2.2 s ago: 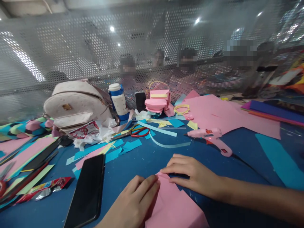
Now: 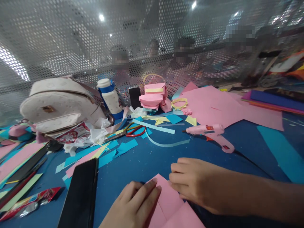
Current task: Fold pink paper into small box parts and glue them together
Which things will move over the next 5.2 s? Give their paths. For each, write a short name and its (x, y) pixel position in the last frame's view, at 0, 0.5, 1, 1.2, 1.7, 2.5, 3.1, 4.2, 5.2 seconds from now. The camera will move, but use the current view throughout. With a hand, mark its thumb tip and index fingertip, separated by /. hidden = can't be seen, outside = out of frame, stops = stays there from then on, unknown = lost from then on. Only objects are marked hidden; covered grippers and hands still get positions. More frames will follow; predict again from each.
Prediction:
folded pink paper piece: (170, 209) (172, 210) (171, 211) (170, 206) (171, 211) (156, 223) outside (148, 201) (145, 199)
left hand: (157, 220)/(160, 186) outside/(161, 188) (158, 226)/(160, 189) (153, 209)/(158, 187) (159, 226)/(159, 189) (138, 189)/(131, 174) (142, 203)/(136, 199) outside/(164, 222) outside/(167, 221)
right hand: (182, 193)/(182, 194) (168, 184)/(160, 179) (172, 190)/(161, 180) (170, 191)/(160, 182) (180, 192)/(178, 190) (157, 201)/(168, 184) (153, 195)/(153, 196) outside/(175, 206) (174, 226)/(177, 219)

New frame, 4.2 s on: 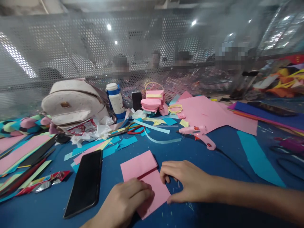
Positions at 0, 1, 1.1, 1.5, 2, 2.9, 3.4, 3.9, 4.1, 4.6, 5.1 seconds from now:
folded pink paper piece: (145, 180) (142, 179) (143, 178) (143, 176) (143, 176) (164, 196) (161, 194) (162, 196) (162, 196) (162, 197) (141, 202)
left hand: (146, 198)/(156, 192) (151, 201)/(158, 194) (150, 201)/(158, 193) (155, 201)/(167, 194) (151, 202)/(158, 189) (147, 200)/(162, 193) (147, 201)/(155, 183) (149, 199)/(158, 179) (149, 192)/(156, 175) (147, 186)/(145, 161) (140, 175)/(144, 173)
right hand: (170, 205)/(165, 185) (163, 197)/(166, 193) (165, 195)/(164, 191) (166, 193)/(163, 186) (167, 197)/(164, 187) (157, 168)/(150, 160) (163, 170)/(159, 168) (166, 176)/(164, 169) (168, 181)/(161, 169) (164, 173)/(157, 170) (159, 173)/(157, 169)

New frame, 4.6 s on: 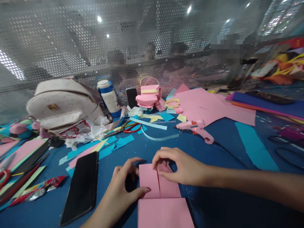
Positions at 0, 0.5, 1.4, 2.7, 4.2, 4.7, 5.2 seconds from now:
folded pink paper piece: (161, 198) (140, 203) (140, 183) (136, 184) stops
left hand: (146, 186)/(142, 161) (138, 176)/(142, 173) (153, 211)/(157, 188) (159, 214)/(153, 182) (159, 216)/(151, 182) (160, 217)/(151, 181) (159, 217)/(155, 183)
right hand: (161, 172)/(154, 170) (156, 173)/(154, 169) (157, 170)/(149, 157) (159, 172)/(156, 165) (163, 167)/(159, 167) (159, 170)/(159, 164) (162, 170)/(160, 169)

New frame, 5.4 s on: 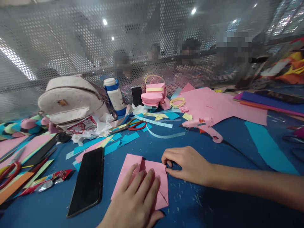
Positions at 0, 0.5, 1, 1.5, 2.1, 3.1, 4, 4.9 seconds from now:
right hand: (167, 168)/(166, 166) (163, 168)/(165, 165) (164, 167)/(165, 166) (166, 167)/(166, 167) (166, 168)/(164, 167) (165, 172)/(161, 170) (167, 174)/(157, 170) (162, 169)/(158, 167)

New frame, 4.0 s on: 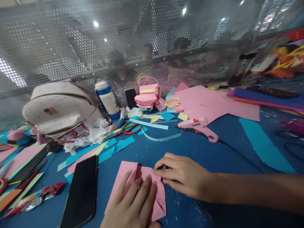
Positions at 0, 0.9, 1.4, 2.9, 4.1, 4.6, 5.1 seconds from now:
folded pink paper piece: (137, 189) (137, 188) (137, 189) (137, 188) (137, 192) (135, 190) (145, 169)
left hand: (164, 221)/(157, 185) (165, 219)/(157, 184) (164, 219)/(159, 184) (162, 213)/(160, 185) unknown
right hand: (163, 181)/(153, 176) (158, 175)/(154, 173) (159, 181)/(151, 172) (160, 179)/(153, 173) (160, 193)/(160, 177) (158, 173)/(150, 176) (157, 184)/(159, 183)

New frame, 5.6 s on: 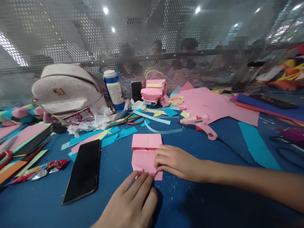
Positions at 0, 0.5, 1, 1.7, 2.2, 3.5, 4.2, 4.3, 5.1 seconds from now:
left hand: (150, 197)/(155, 191) (150, 196)/(155, 190) (149, 198)/(156, 189) (147, 199)/(157, 186) (147, 197)/(160, 178) (150, 196)/(162, 178) (152, 198)/(162, 182) (153, 199)/(162, 183) (152, 190)/(158, 177)
right hand: (157, 168)/(158, 171) (161, 174)/(161, 178) (167, 186)/(160, 182) (154, 165)/(158, 168) (164, 166)/(159, 166) (162, 165)/(162, 169) (160, 174)/(160, 171) (161, 170)/(160, 169) (168, 168)/(163, 169)

